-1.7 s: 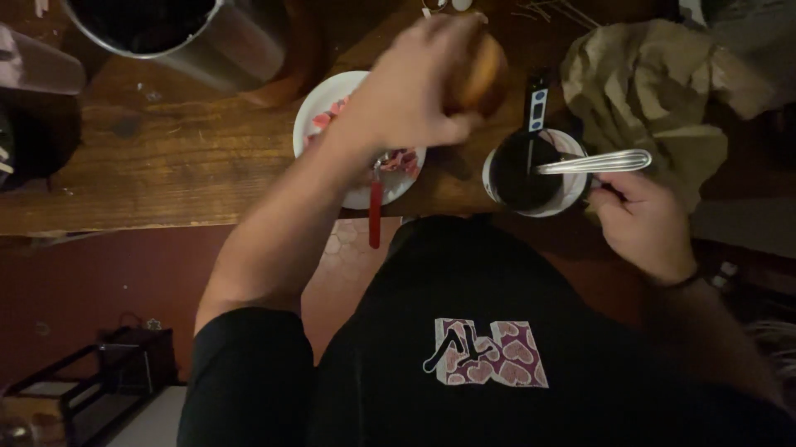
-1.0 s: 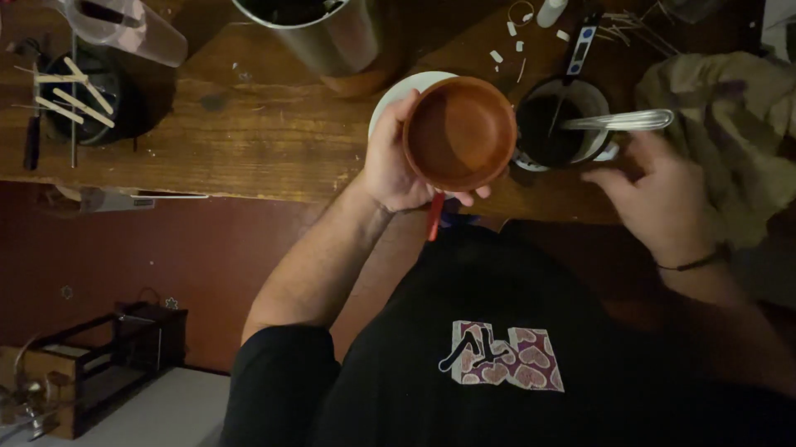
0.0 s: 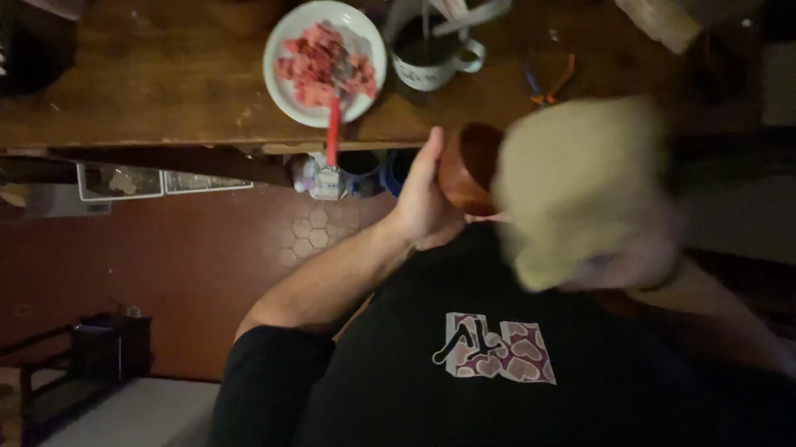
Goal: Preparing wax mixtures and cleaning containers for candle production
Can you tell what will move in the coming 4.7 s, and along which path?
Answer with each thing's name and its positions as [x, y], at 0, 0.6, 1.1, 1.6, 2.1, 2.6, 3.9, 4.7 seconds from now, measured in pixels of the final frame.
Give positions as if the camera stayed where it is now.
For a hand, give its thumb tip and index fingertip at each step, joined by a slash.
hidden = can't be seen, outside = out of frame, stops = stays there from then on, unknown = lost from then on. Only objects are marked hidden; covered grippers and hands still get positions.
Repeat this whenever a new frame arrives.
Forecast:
small brown wooden bowl: [473, 169] [592, 224] [477, 233] [380, 240] [225, 320] outside outside outside
yellow cloth: [578, 186] [732, 229] [550, 228] [470, 227] [339, 336] [330, 362] outside outside
left hand: [432, 136]/[503, 146] [565, 223]/[554, 156] [525, 186]/[514, 155] [351, 212]/[390, 193] [244, 276]/[277, 243] [288, 366]/[304, 325] outside outside
right hand: [576, 260]/[562, 216] [625, 207]/[622, 171] [548, 211]/[541, 175] [484, 236]/[482, 182] [380, 284]/[365, 298] [343, 369]/[339, 369] outside outside

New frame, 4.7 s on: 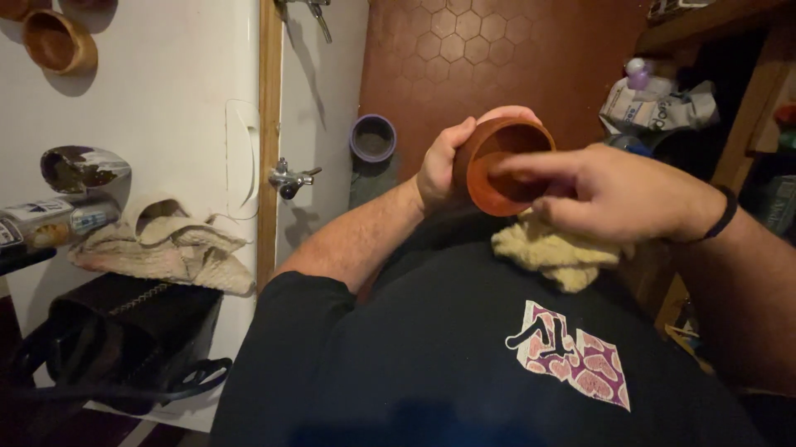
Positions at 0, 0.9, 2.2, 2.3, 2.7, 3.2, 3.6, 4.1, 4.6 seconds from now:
small brown wooden bowl: [507, 166] [237, 44] [113, 91] [113, 91] hidden hidden hidden hidden hidden
yellow cloth: [556, 252] [670, 188] [713, 252] [719, 262] outside outside outside outside outside
left hand: [474, 121]/[532, 122] [279, 75]/[246, 16] [618, 251]/[652, 184] [686, 373]/[786, 313] outside outside outside outside outside
right hand: [540, 211]/[494, 184] [721, 168]/[719, 175] unknown

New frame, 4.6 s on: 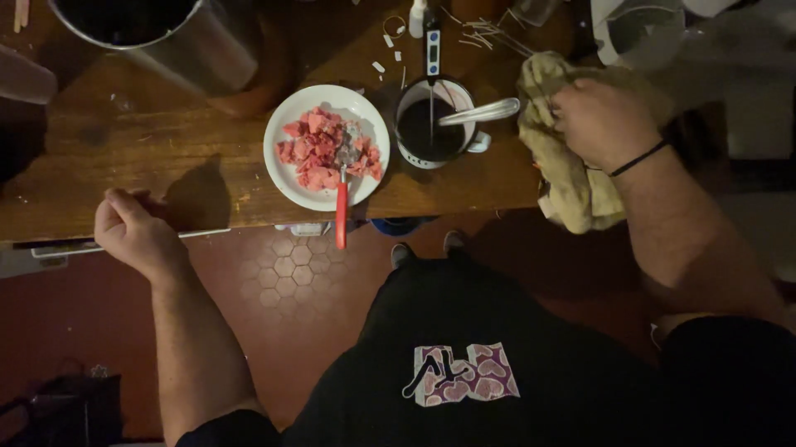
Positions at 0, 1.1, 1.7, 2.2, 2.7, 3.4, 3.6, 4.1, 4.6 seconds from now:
yellow cloth: [570, 155] [565, 176] stops
digital probe thermometer: [433, 53] [433, 53] [433, 53] [433, 53] [433, 53] [433, 53] [433, 53] [430, 95] [427, 106]
left hand: [107, 192]/[147, 197] [109, 170]/[144, 191] [115, 170]/[146, 187] [114, 171]/[145, 192] [113, 169]/[147, 185] [413, 48]/outside [465, 39]/outside [423, 97]/[446, 60] [415, 91]/[443, 76]
right hand: [571, 122]/[568, 115] [503, 141]/[481, 113] [505, 95]/[499, 104] [506, 99]/[501, 106] [496, 113]/[492, 121] [490, 98]/[485, 102] [492, 95]/[486, 99] [479, 95]/[474, 97] [485, 94]/[475, 92]

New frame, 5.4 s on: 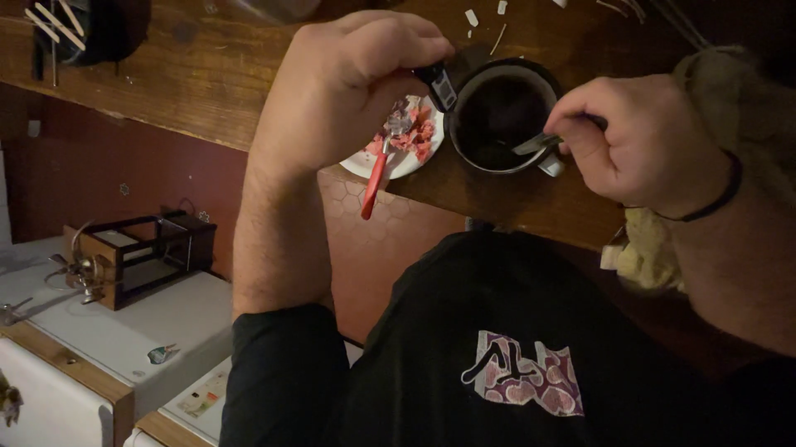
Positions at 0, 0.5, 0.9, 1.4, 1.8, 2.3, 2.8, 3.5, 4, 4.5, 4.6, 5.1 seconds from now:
silver metal spoon: [535, 144] [545, 130] [549, 112] [546, 130] [541, 127] [536, 128] [539, 118] [530, 148] [550, 125] [533, 133] [549, 127] [525, 156]
left hand: [422, 78]/[438, 48] [421, 64]/[435, 43] [409, 72]/[428, 49] [415, 64]/[423, 41] [419, 66]/[424, 45] [417, 64]/[421, 42] [420, 64]/[423, 48] [398, 71]/[437, 49] [425, 68]/[450, 58] [426, 67]/[450, 60] [427, 67]/[449, 60] [419, 65]/[448, 61]
right hand: [555, 113]/[550, 118] [570, 98]/[568, 103] [575, 94]/[575, 92] [575, 99]/[569, 102] [567, 98]/[566, 103] [560, 104]/[560, 104] [563, 98]/[561, 104] [552, 127]/[548, 128] [559, 103]/[563, 110] [551, 117]/[550, 119] [554, 105]/[559, 106] [542, 137]/[543, 134]

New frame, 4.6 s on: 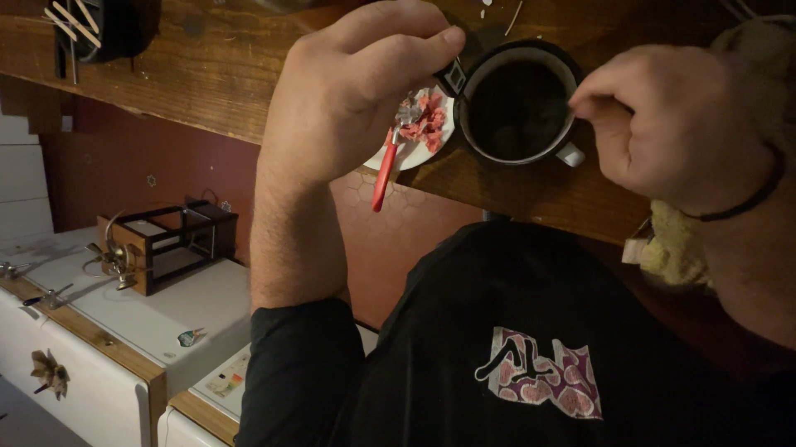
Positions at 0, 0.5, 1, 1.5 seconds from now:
silver metal spoon: [568, 112] [541, 145] [581, 117] [573, 101]
left hand: [432, 52]/[455, 44] [423, 50]/[454, 45] [423, 49]/[452, 43] [396, 86]/[420, 50]
right hand: [575, 88]/[580, 88] [561, 124]/[562, 120] [610, 79]/[602, 89] [589, 60]/[598, 71]

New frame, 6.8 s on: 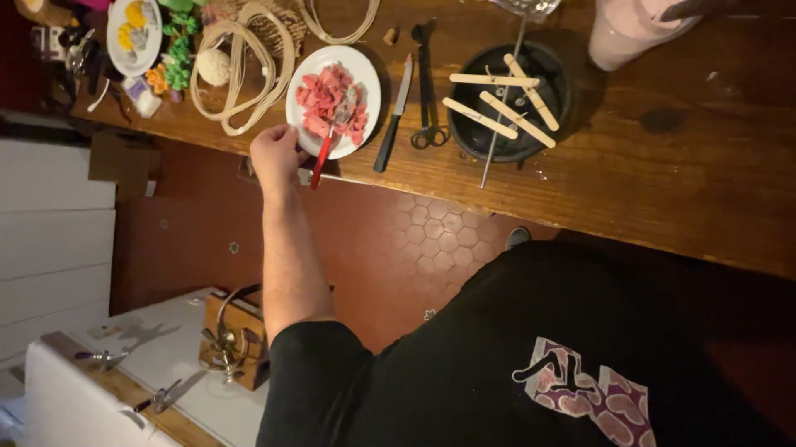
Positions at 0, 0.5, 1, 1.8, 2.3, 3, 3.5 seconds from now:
clear plastic cup of pale pink wax: [634, 30] [634, 30] [634, 30] [789, 66] outside outside outside
metal stirring utensil: [688, 9] [688, 9] [688, 9] outside outside outside outside
left hand: [296, 125]/[296, 126] [293, 124]/[274, 121] [695, 184]/[629, 119] [755, 113]/[766, 35] [759, 139]/outside [775, 135]/outside [761, 140]/outside

